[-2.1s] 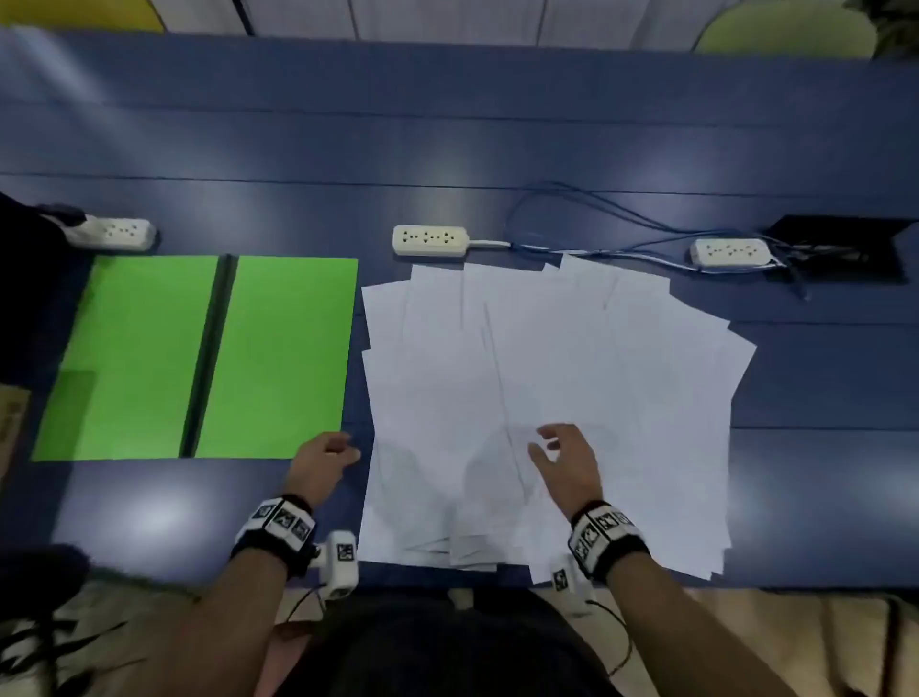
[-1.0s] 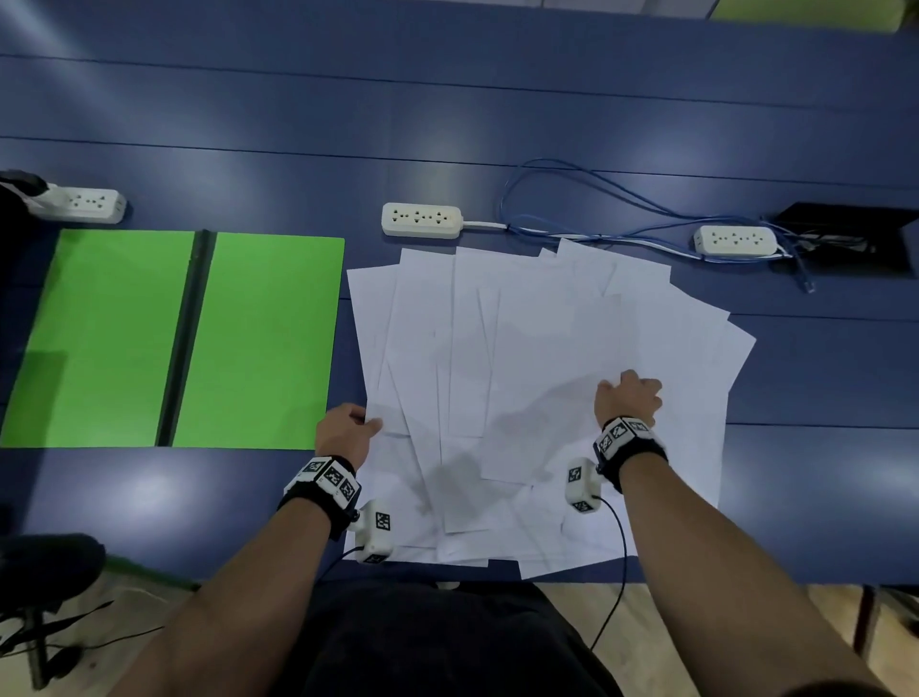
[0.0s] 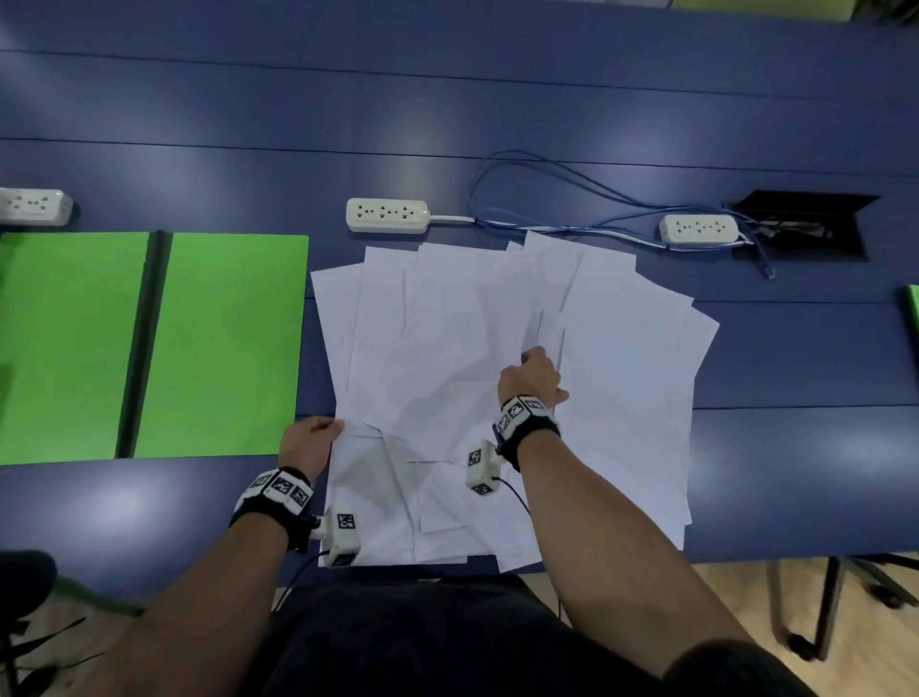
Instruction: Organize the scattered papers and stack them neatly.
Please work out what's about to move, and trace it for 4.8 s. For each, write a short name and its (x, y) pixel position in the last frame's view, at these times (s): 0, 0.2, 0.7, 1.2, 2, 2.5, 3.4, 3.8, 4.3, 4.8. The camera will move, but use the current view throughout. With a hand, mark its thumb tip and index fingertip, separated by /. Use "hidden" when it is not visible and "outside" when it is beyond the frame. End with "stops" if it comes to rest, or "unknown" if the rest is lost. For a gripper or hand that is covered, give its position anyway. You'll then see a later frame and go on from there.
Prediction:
pile of white paper sheets: (424, 402) (430, 400) (424, 408) (395, 426) stops
left hand: (339, 425)/(341, 429) (336, 409)/(337, 434) (319, 384)/(352, 411) (359, 419)/(352, 416) (364, 425)/(354, 412) (372, 425)/(359, 410) (361, 418)/(352, 409) stops
right hand: (519, 375)/(522, 359) (537, 375)/(548, 359) (495, 429)/(514, 396) (458, 414)/(460, 403) (513, 385)/(539, 372) (447, 404)/(467, 385) (643, 432)/(699, 439) (632, 432)/(651, 428) (665, 393)/(696, 419) (656, 424)/(671, 410)

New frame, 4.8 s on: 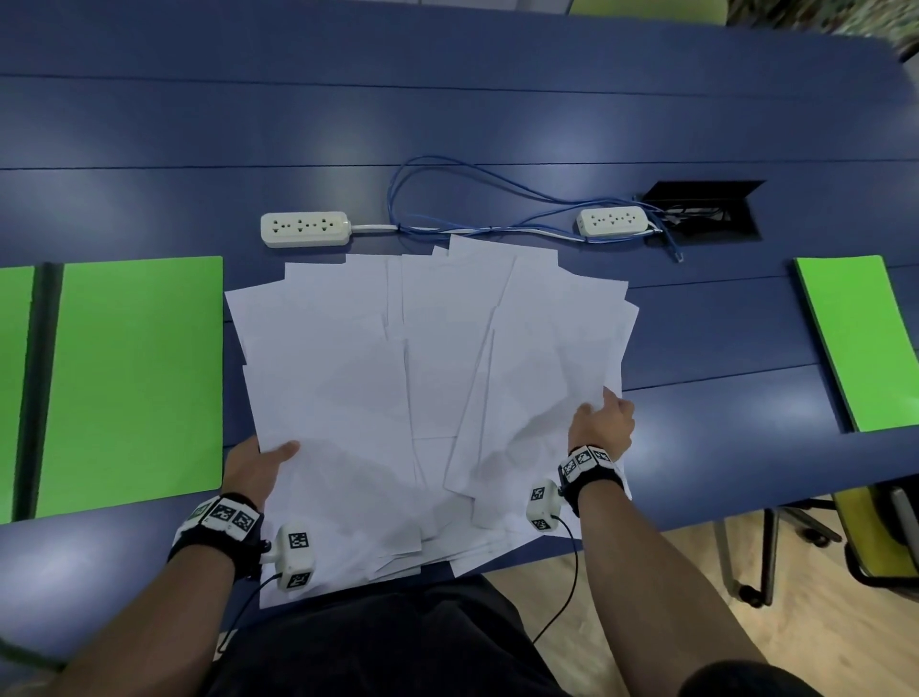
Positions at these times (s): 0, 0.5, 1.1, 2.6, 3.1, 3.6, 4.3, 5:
bunch of white paper sheets: hidden hidden hidden hidden hidden hidden (545, 422) (583, 392)
left hand: (295, 441)/(288, 431) (296, 441)/(286, 430) (296, 441)/(285, 430) (248, 415)/(280, 452) (293, 444)/(283, 438) (293, 447)/(286, 443) stops
right hand: (590, 410)/(602, 394) (557, 403)/(587, 387) (570, 406)/(569, 409) (412, 410)/(425, 415) (487, 378)/(520, 365) (551, 411)/(558, 410) (585, 416)/(594, 422) (652, 404)/(660, 401)

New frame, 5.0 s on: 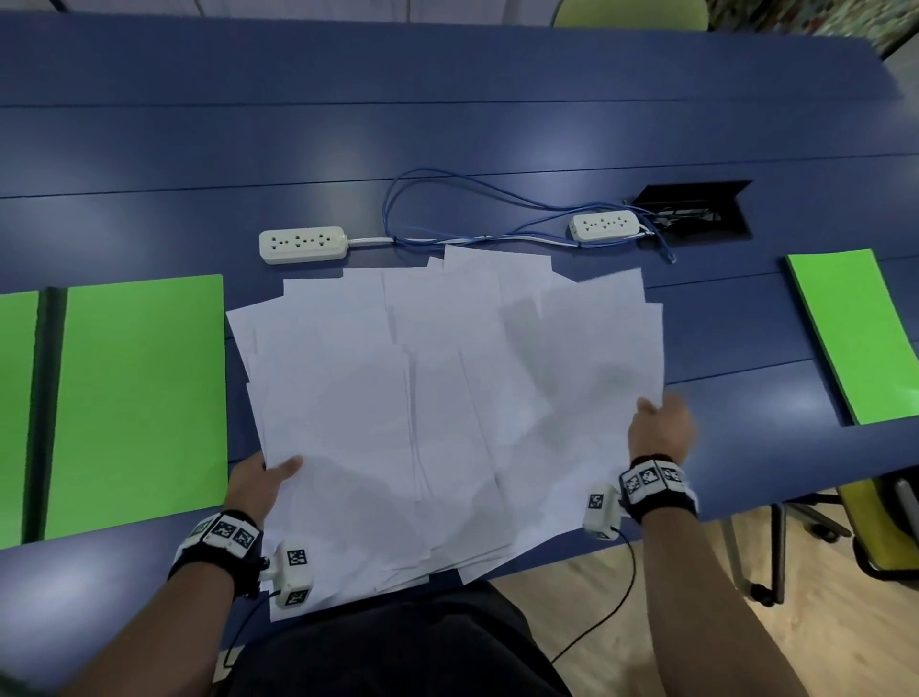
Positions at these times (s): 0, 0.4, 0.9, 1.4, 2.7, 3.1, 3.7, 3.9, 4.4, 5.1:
pile of white paper sheets: (342, 448) (340, 449) (334, 450) (338, 450) (339, 447) (335, 478) (332, 450) (335, 451) (353, 442) (339, 457)
bunch of white paper sheets: (582, 395) (557, 339) (475, 379) (489, 393) (613, 268) (418, 338) (402, 404) (408, 433) (376, 434) hidden
left hand: (300, 457)/(293, 455) (299, 457)/(293, 451) (297, 457)/(290, 453) (298, 458)/(292, 456) (298, 458)/(294, 454) (300, 462)/(297, 463) (277, 443)/(290, 460) (284, 441)/(283, 462) (263, 436)/(285, 459) (301, 450)/(294, 450)
right hand: (650, 404)/(658, 401) (605, 348)/(610, 347) (510, 383)/(525, 366) (541, 401)/(544, 396) (631, 329)/(637, 306) (470, 381)/(471, 339) (470, 396)/(474, 385) (465, 426)/(472, 417) (434, 425)/(437, 421) (397, 444)/(410, 420)

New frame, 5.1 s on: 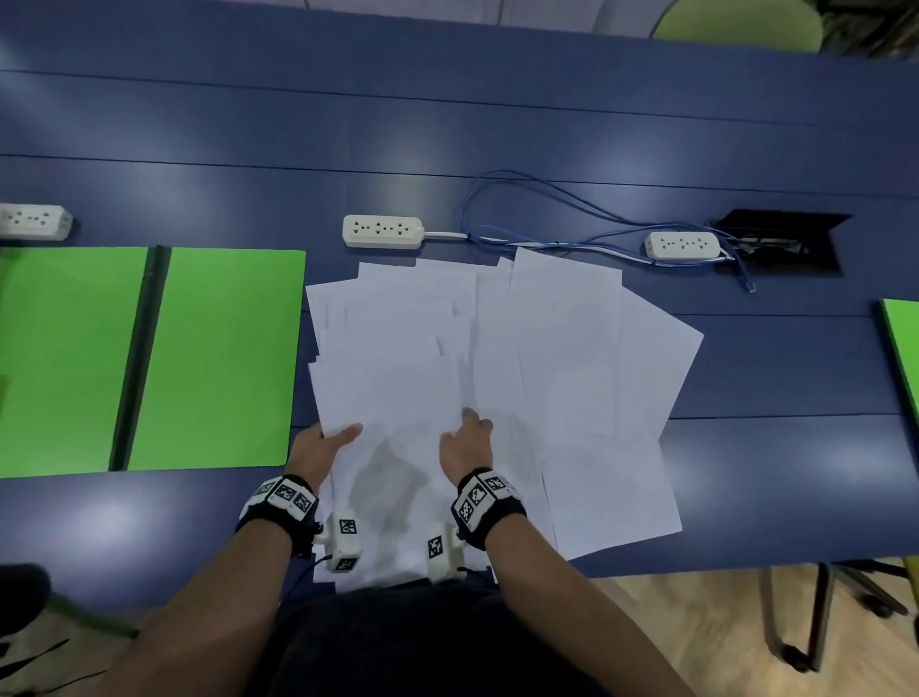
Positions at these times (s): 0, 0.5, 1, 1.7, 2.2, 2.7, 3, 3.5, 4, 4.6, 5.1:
bunch of white paper sheets: hidden hidden hidden hidden hidden (571, 373) (601, 409) (602, 410) (606, 397) (737, 338) (590, 427)
right hand: (451, 435)/(464, 413) (507, 435)/(527, 419) (515, 409)/(542, 405) (539, 401)/(564, 386) (551, 395)/(558, 396) (610, 383)/(631, 362) (637, 422)/(650, 425) (640, 433)/(658, 433) (660, 405)/(679, 404) (750, 386)/(746, 379) (642, 437)/(645, 429)

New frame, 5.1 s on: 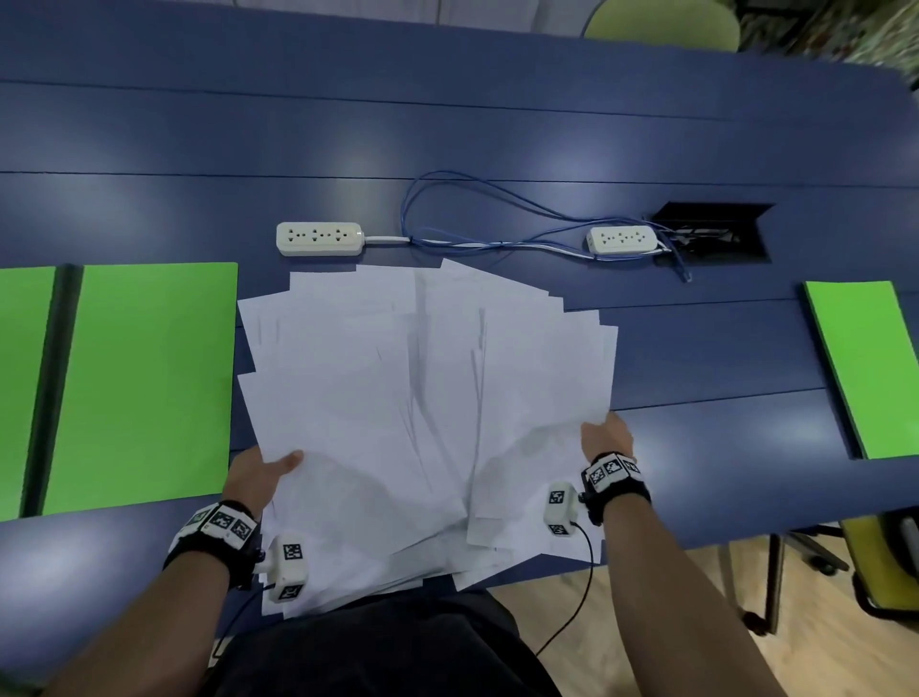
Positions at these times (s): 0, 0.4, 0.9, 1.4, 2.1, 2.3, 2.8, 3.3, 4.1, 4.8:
bunch of white paper sheets: (543, 424) (617, 391) (635, 305) (501, 370) (510, 379) (521, 391) (508, 393) (613, 287) hidden hidden
few white paper sheets: hidden hidden hidden hidden hidden hidden hidden hidden (529, 450) (509, 441)
right hand: (592, 430)/(595, 421) (667, 403)/(689, 394) (677, 339)/(681, 330) (553, 377)/(558, 372) (564, 383)/(565, 379) (569, 396)/(575, 397) (559, 396)/(563, 394) (651, 336)/(661, 318) (480, 401)/(504, 388) (525, 447)/(554, 431)

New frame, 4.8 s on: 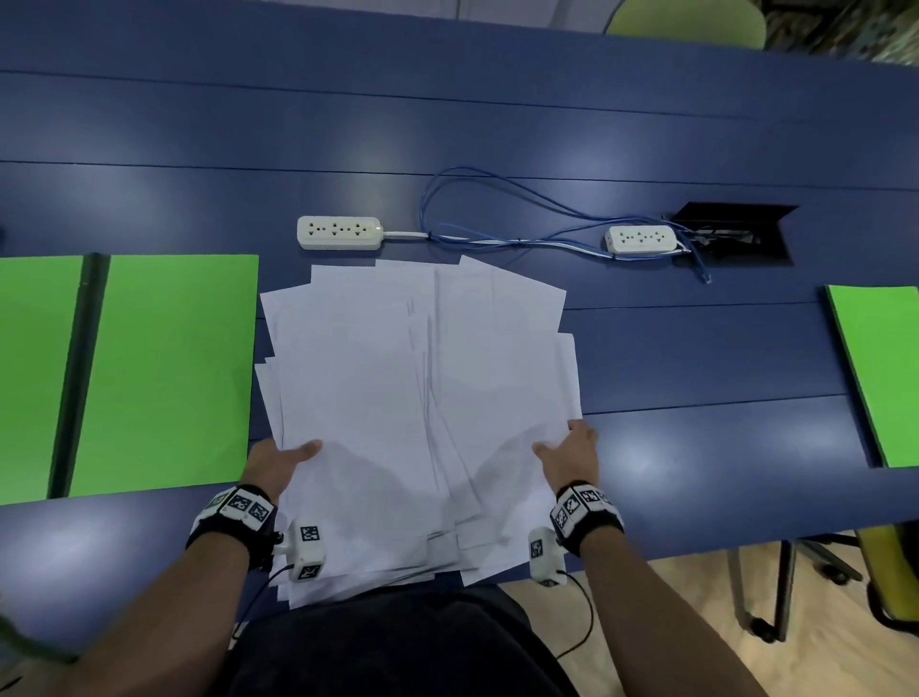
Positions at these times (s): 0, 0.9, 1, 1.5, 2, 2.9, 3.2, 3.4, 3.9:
few white paper sheets: (524, 438) (559, 431) (585, 400) (540, 410) (453, 443) hidden hidden hidden hidden
bunch of white paper sheets: (510, 323) (510, 323) (510, 323) (510, 323) (510, 323) (514, 348) (503, 340) (525, 339) (552, 286)
right hand: (540, 445)/(569, 430) (596, 423)/(608, 420) (624, 406)/(634, 401) (544, 400)/(549, 393) (494, 444)/(524, 427) (559, 344)/(563, 348) (539, 361)/(541, 359) (577, 356)/(582, 360) (601, 328)/(600, 314)

